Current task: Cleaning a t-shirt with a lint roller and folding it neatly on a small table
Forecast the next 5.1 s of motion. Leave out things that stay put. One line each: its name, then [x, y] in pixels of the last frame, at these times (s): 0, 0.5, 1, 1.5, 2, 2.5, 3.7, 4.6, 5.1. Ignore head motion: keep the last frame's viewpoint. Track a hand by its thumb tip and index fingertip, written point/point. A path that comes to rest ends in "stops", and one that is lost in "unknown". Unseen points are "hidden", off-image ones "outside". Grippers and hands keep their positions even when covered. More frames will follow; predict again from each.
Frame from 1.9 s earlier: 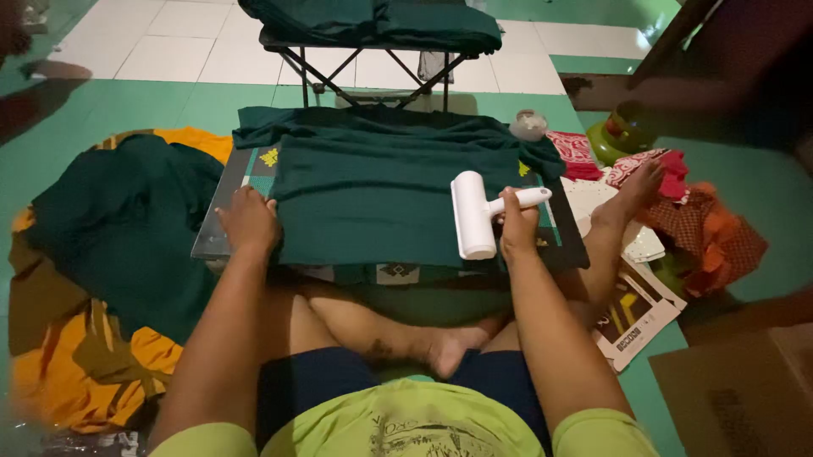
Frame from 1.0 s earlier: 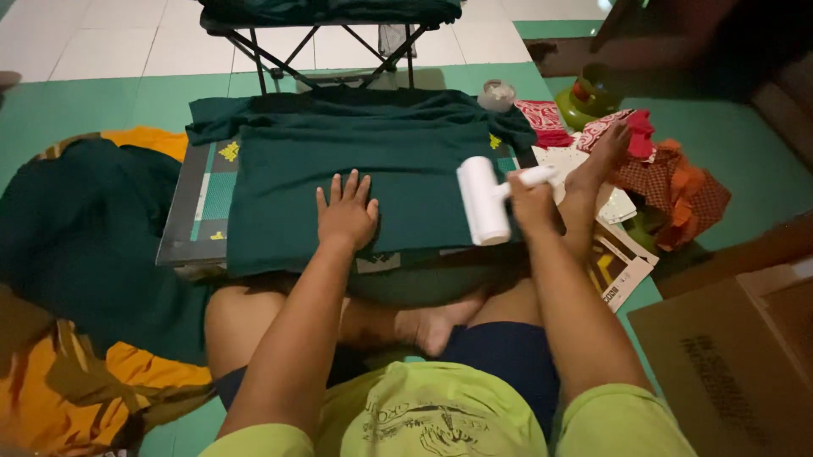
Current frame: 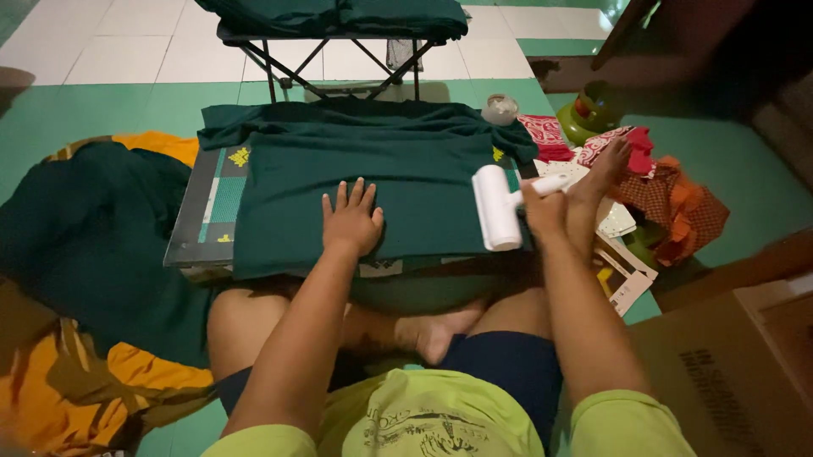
white lint roller: [506, 204] [418, 202] [513, 204] [464, 154] [464, 169] [348, 184] [343, 170] [256, 165] [291, 176]
left hand: [379, 211]/[371, 190] [380, 211]/[372, 189] [379, 211]/[373, 190] [340, 207]/[330, 187] [274, 205]/[256, 188] [374, 212]/[372, 198] [341, 156]/[334, 168] [235, 146]/[231, 158] [281, 162]/[275, 172]
right hand: [521, 184]/[527, 187] [432, 180]/[436, 180] [528, 183]/[532, 186] [462, 177]/[467, 172] [451, 185]/[449, 183] [371, 220]/[366, 200] [419, 207]/[422, 190] [428, 186]/[435, 169] [439, 190]/[451, 166]

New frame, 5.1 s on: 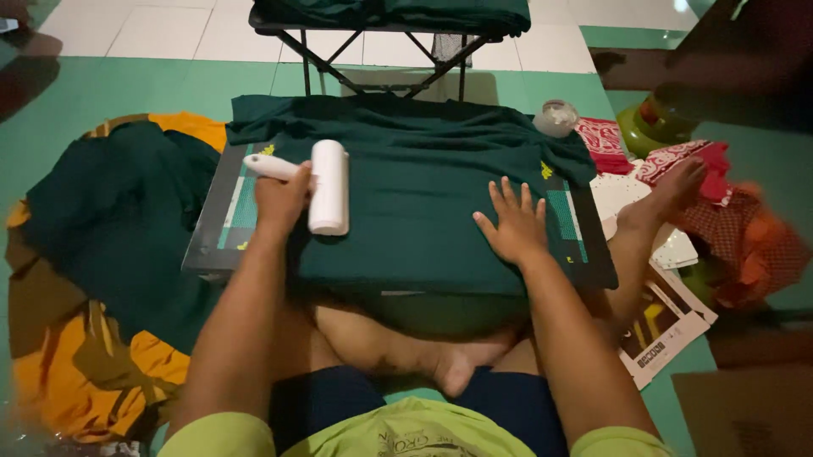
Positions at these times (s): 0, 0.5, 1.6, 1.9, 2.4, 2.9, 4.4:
white lint roller: [318, 184] [303, 176] [342, 212] [356, 222] [255, 220] [357, 229] [159, 322]
left hand: [308, 168]/[301, 178] [283, 157]/[282, 173] [323, 195]/[322, 204] [354, 209]/[346, 214] [241, 204]/[238, 214] [354, 220]/[344, 217] [125, 317]/[158, 322]
right hand: [476, 216]/[493, 187] [477, 215]/[495, 186] [478, 215]/[495, 186] [478, 214]/[495, 186] [479, 215]/[496, 187] [478, 213]/[495, 185] [496, 215]/[496, 209]

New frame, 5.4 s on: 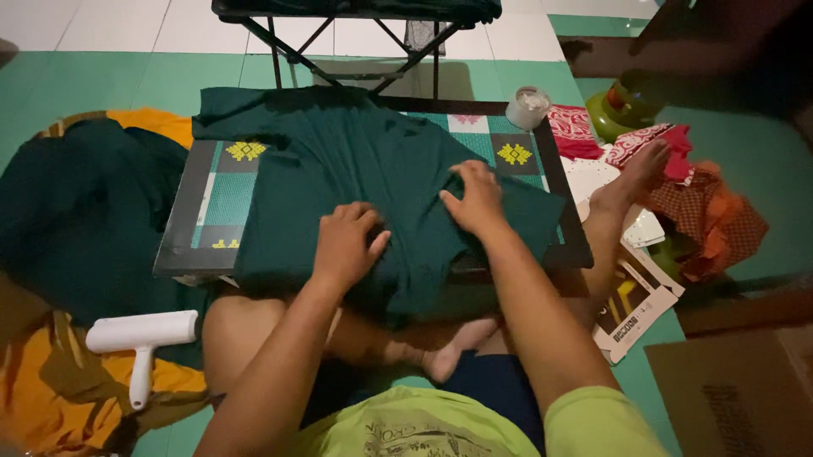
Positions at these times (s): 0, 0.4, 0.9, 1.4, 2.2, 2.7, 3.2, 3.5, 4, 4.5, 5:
dark green t-shirt: [375, 197] [348, 205] [326, 221] [408, 287] [388, 283] [397, 284] [388, 247] [373, 225] [362, 206] [365, 207] [374, 205]
left hand: [387, 235]/[379, 224] [365, 218]/[347, 228] [413, 278]/[402, 274] [337, 268]/[348, 251] [201, 218]/[217, 223] [206, 238]/[227, 230] [207, 173]/[213, 172] [235, 152]/[231, 150] [228, 110]/[223, 107] [207, 148]/[195, 149] [195, 114]/[193, 115]
right hand: [442, 194]/[451, 170] [429, 207]/[429, 200] [427, 251]/[400, 208] [469, 301]/[464, 271] [526, 268]/[522, 248] [566, 207]/[568, 213] [543, 183]/[544, 176] [484, 150]/[493, 149] [476, 111]/[480, 109] [510, 149]/[518, 153] [551, 132]/[556, 134]

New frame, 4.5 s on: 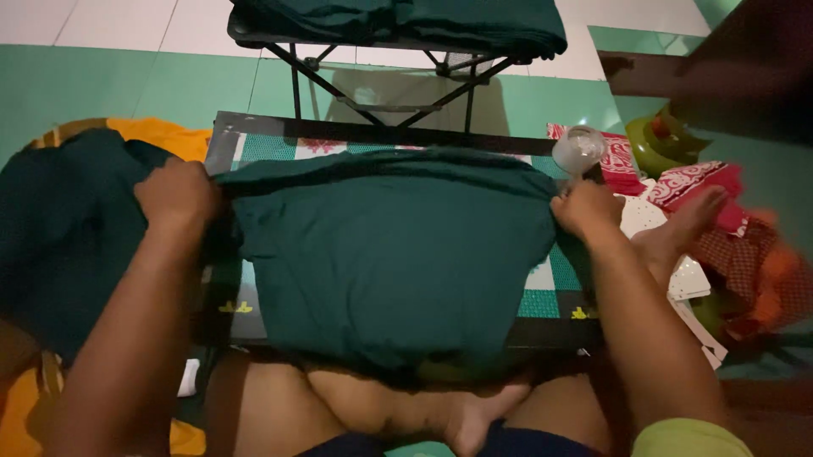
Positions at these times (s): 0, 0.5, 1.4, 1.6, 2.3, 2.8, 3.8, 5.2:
dark green t-shirt: [387, 256] [397, 251] [396, 250] [398, 251] [400, 251] [405, 242] [394, 244] [393, 285]
left hand: [211, 185]/[198, 183] [199, 141]/[197, 140] [267, 158]/[254, 141] [268, 159]/[255, 142] [273, 161]/[258, 142] [413, 171]/[409, 149] [331, 342]/[320, 345] [244, 361]/[235, 358]
right hand: [556, 199]/[564, 201] [603, 180]/[609, 182] [609, 167]/[612, 166] [599, 167]/[605, 154] [597, 195]/[614, 186] [621, 196]/[634, 196] [456, 351]/[470, 333] [516, 277]/[513, 278]

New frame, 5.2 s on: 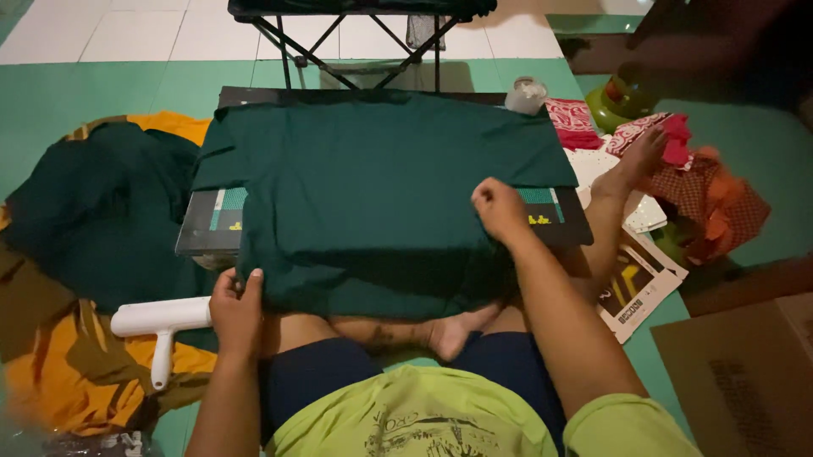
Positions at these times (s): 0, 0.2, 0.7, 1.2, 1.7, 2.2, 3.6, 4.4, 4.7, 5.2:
dark green t-shirt: [375, 206] [378, 206] [378, 204] [378, 200] [385, 208] [388, 179] [383, 180] [380, 201] [378, 186] [373, 184]
left hand: [256, 271]/[249, 270] [256, 273]/[250, 273] [290, 308]/[277, 308] [268, 281]/[262, 285] [246, 270]/[247, 270] [281, 215]/[251, 195] [217, 236]/[228, 238] [154, 207]/[167, 204] [188, 166]/[195, 164] [231, 155]/[236, 155]
right hand: [477, 197]/[475, 198] [514, 186]/[510, 194] [471, 283]/[494, 282] [476, 285]/[490, 278] [502, 225]/[514, 232] [505, 205]/[514, 192] [565, 200]/[558, 210] [579, 185]/[576, 183] [543, 165]/[538, 170] [497, 133]/[496, 131]

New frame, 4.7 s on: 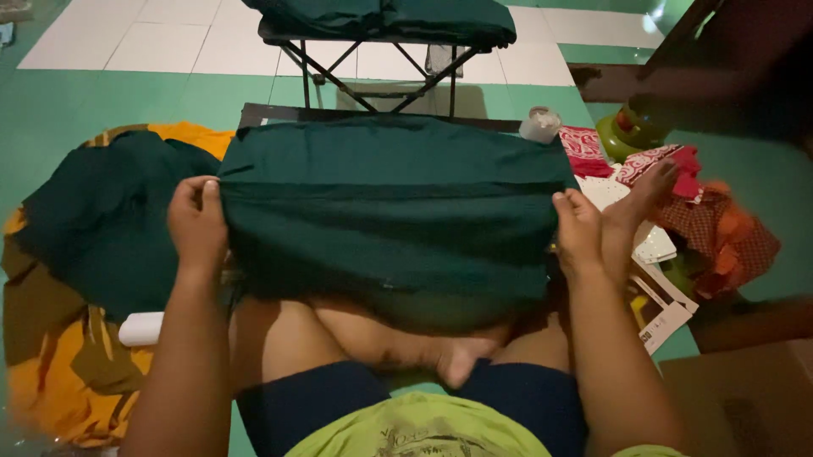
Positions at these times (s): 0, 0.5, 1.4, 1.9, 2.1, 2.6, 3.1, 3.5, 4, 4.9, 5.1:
dark green t-shirt: [394, 209] [386, 205] [384, 192] [384, 193] [388, 192] [390, 193] [383, 190] [382, 188] [385, 194] [389, 183] [397, 182]
left hand: [209, 184]/[216, 181] [250, 172]/[254, 172] [277, 121]/[277, 125] [276, 124]/[270, 128] [290, 127]/[284, 122] [272, 105]/[271, 106] [255, 147]/[242, 146] [263, 134]/[250, 132] [284, 140]/[273, 133] [278, 103]/[267, 98] [295, 122]/[268, 101]
right hand: [557, 195]/[552, 200] [511, 160]/[510, 157] [509, 138]/[510, 135] [510, 138]/[512, 136] [502, 139]/[503, 137] [502, 140]/[506, 137] [502, 139]/[505, 136] [499, 137]/[500, 136] [507, 138]/[512, 135] [508, 123]/[510, 126] [492, 131]/[510, 119]

